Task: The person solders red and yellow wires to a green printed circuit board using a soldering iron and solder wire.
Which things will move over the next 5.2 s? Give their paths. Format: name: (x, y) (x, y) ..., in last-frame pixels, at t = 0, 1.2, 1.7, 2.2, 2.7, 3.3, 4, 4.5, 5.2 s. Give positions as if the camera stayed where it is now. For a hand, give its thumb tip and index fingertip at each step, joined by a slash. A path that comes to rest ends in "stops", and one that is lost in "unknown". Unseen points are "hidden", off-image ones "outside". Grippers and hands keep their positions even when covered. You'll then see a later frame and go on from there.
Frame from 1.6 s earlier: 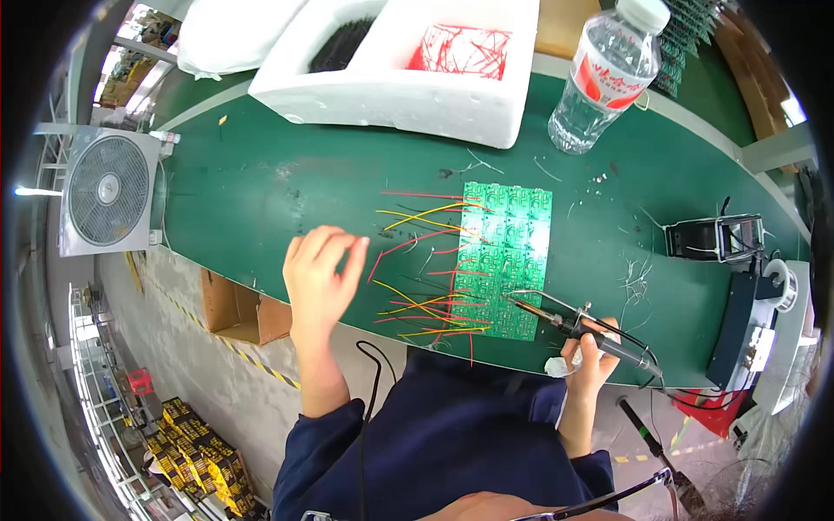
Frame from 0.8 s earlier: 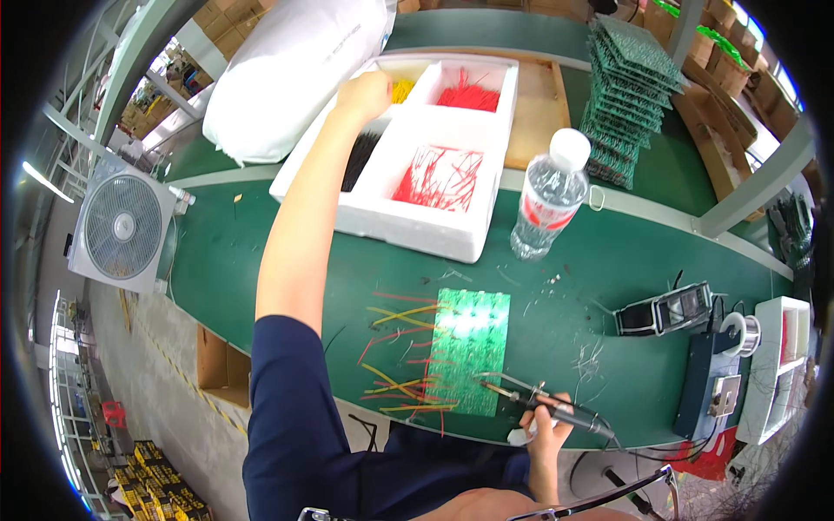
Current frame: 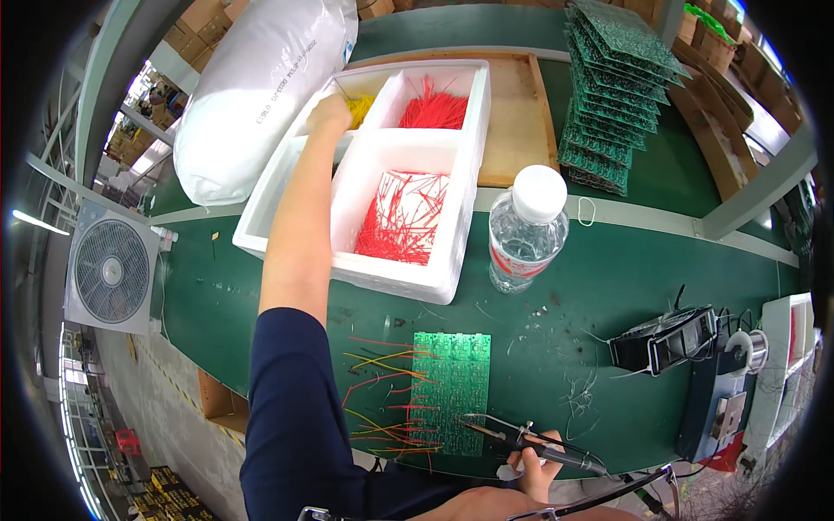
soldering iron with solder feed tube: (532, 443) (539, 442) (535, 445) (532, 444) (529, 447) (516, 455) stops
yellow wire: hidden (355, 413) (359, 423) (397, 413) (383, 414) (389, 421) (394, 422) stops
left hand: (342, 115)/(339, 112) (358, 429)/(367, 409) (360, 421)/(371, 416) (406, 414)/(412, 405) (411, 415)/(411, 411) (417, 426)/(421, 423) (423, 428)/(428, 425) stops

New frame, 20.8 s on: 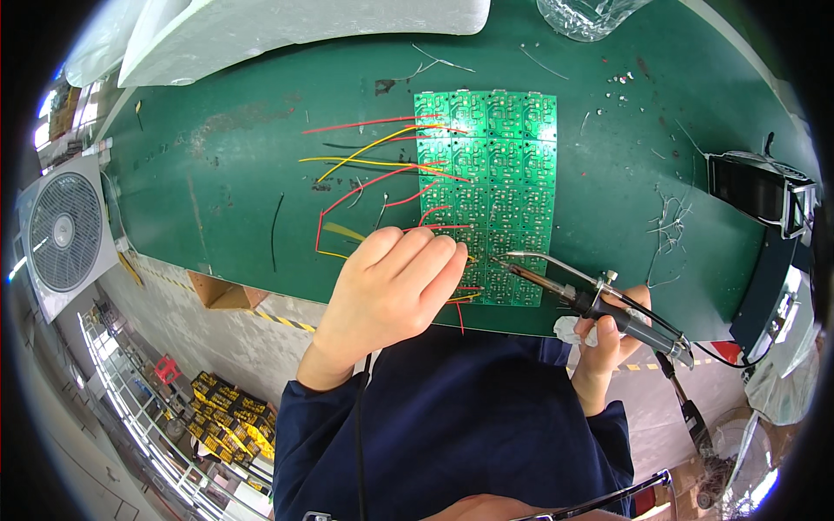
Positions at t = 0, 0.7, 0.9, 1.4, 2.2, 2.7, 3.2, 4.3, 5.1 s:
left hand: (445, 265)/(454, 254) (431, 256)/(438, 244) (442, 259)/(450, 248) (447, 268)/(459, 253) stops
right hand: (610, 316)/(607, 301) (605, 320)/(611, 305) (606, 320)/(609, 305) (602, 319)/(608, 305) (596, 319)/(606, 306) (587, 316)/(603, 307) (586, 316)/(601, 306) unknown

